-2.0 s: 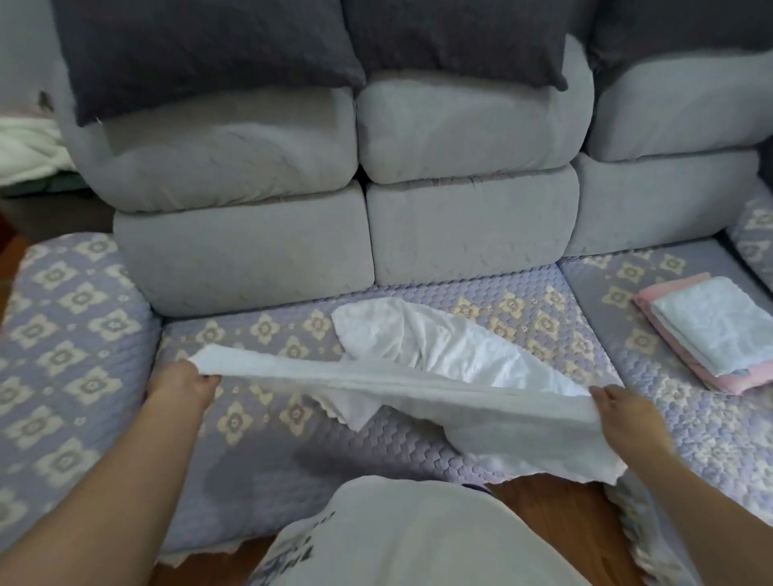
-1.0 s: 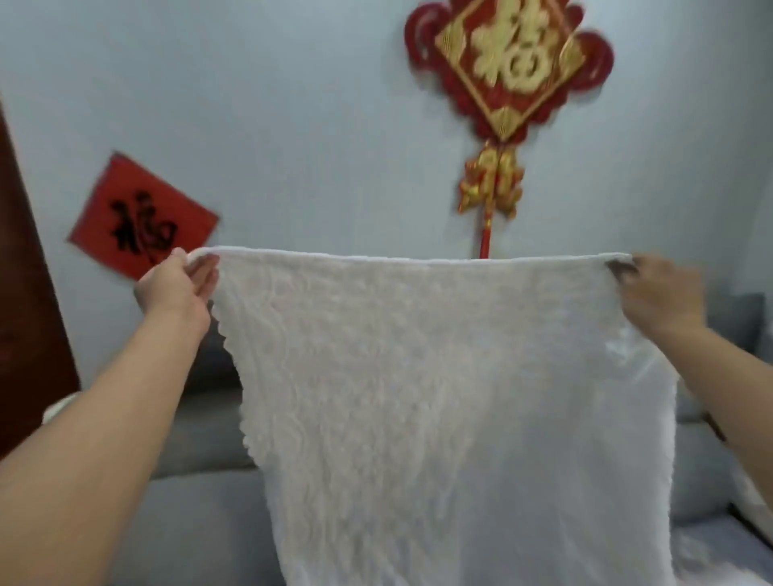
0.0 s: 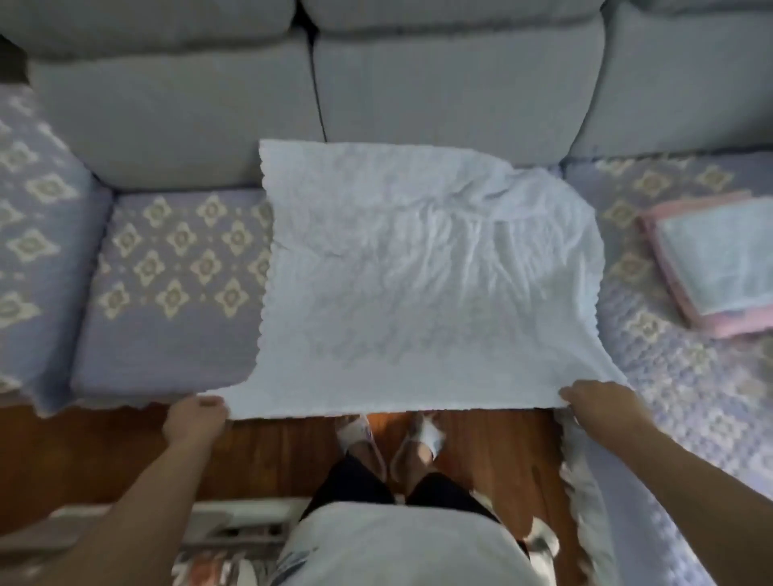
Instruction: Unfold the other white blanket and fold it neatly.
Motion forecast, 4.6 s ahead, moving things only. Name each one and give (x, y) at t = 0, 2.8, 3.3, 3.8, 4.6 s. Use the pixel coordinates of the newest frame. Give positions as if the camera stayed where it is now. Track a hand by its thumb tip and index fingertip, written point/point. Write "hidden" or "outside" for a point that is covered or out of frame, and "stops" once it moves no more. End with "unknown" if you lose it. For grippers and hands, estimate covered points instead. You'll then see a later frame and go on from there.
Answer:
white embossed blanket: (429, 278) hidden hidden (395, 330) (359, 287)

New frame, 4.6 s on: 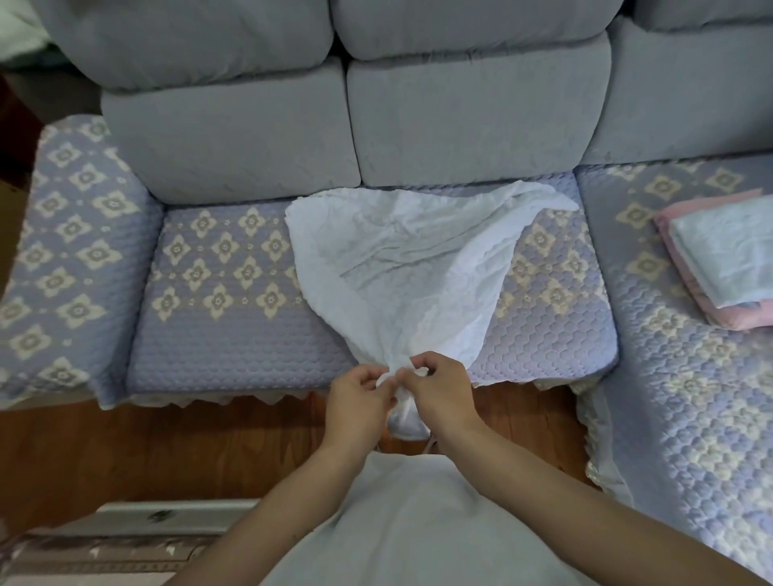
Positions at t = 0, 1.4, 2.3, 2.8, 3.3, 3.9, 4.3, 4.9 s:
white embossed blanket: (405, 272) (414, 269) (425, 267) (481, 249) (507, 224) (555, 220) (554, 205) (492, 264)
left hand: (395, 375)/(392, 372) (384, 357)/(402, 360) (405, 328)/(401, 334) (452, 232)/(454, 236) (575, 96)/(568, 101) outside outside (340, 191)/(340, 182)
right hand: (399, 369)/(401, 371) (403, 367)/(402, 369) (428, 356)/(406, 346) (393, 409)/(440, 365) (510, 206)/(598, 198) (588, 273)/(634, 259) (599, 301)/(586, 309) (661, 354)/(636, 324)

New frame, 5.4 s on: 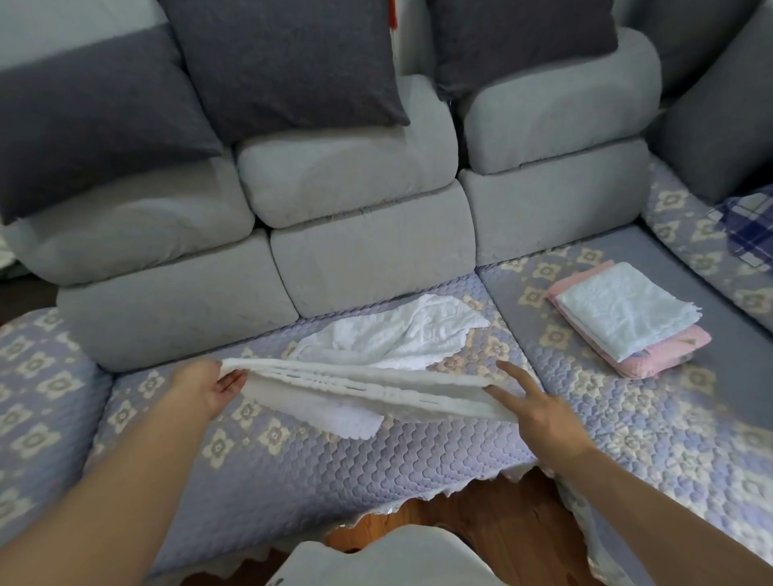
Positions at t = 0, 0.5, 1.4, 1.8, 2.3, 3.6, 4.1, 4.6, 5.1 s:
white embossed blanket: (368, 381) (370, 378) (363, 391) (366, 394) (372, 392) (362, 398) (365, 399) (375, 384) (276, 151)
left hand: (221, 364)/(223, 363) (231, 386)/(230, 385) (251, 456)/(256, 454) (224, 472)/(229, 469) (236, 478)/(239, 479) (238, 486)/(241, 486) (242, 499)/(240, 502) (205, 401)/(214, 394) unknown
right hand: (539, 419)/(491, 390) (557, 460)/(532, 429) (545, 457)/(544, 459) (538, 468)/(516, 457) (540, 445)/(540, 459) (512, 458)/(512, 448) (544, 456)/(544, 454) (534, 335)/(533, 335) outside

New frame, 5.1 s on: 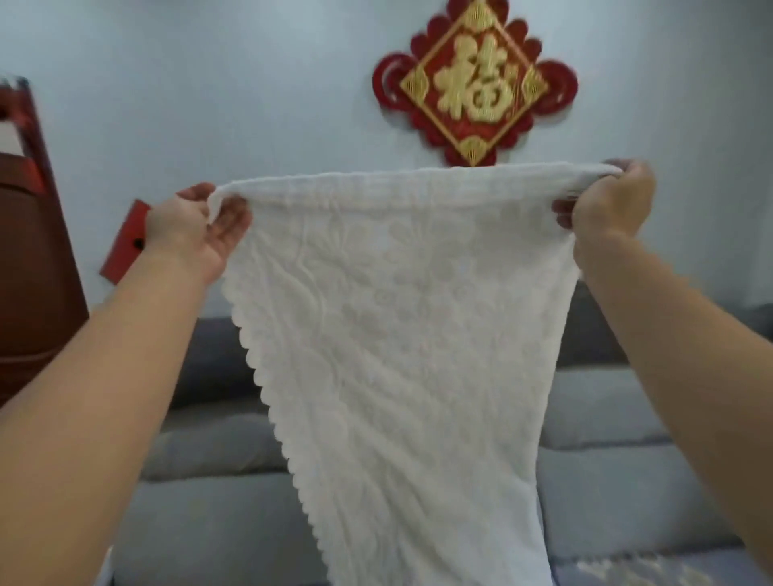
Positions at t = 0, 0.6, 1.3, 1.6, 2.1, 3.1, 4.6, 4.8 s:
white embossed blanket: (417, 447) (371, 435) (82, 551) outside outside outside outside outside
left hand: (206, 226)/(211, 194) (163, 213)/(177, 195) outside outside outside outside outside outside
right hand: (601, 196)/(591, 179) (558, 178)/(556, 176) (245, 280)/(228, 280) (172, 216)/(153, 207) (332, 439)/(325, 434) (541, 573)/(535, 564) outside outside

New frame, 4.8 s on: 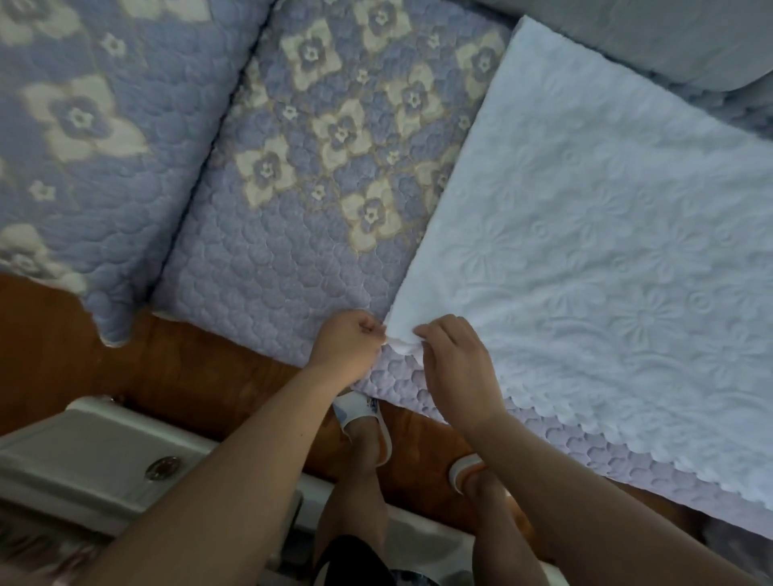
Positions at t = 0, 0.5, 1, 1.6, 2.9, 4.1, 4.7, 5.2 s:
white embossed blanket: (688, 302) (708, 305) (734, 308) (692, 294) (754, 341) (614, 339) (651, 287) (652, 313)
left hand: (383, 327)/(385, 337) (395, 306)/(387, 341) (389, 315)/(385, 335) (499, 392)/(526, 361) (750, 310)/(732, 268) (449, 271)/(440, 260) (447, 288)/(443, 283) (446, 293)/(440, 291)
right hand: (441, 355)/(424, 331) (420, 371)/(404, 348) (594, 435)/(582, 407) (635, 474)/(634, 426) outside (486, 58)/(541, 28) (539, 33)/(551, 27) (506, 51)/(537, 34)

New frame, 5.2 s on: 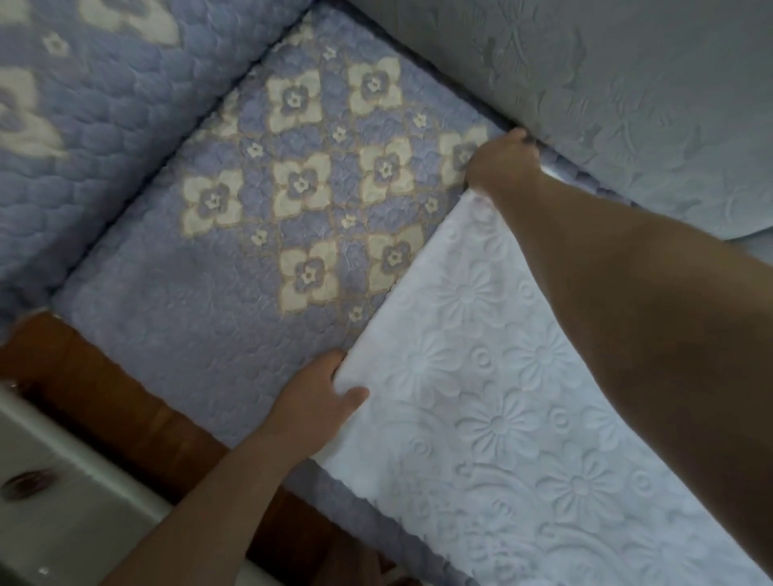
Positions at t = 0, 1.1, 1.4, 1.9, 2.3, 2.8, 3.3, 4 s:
white embossed blanket: (580, 465) outside outside outside outside outside outside outside
left hand: (365, 380)/(360, 375) outside outside outside outside outside outside outside
right hand: (491, 147)/(526, 138) outside outside outside outside outside outside outside

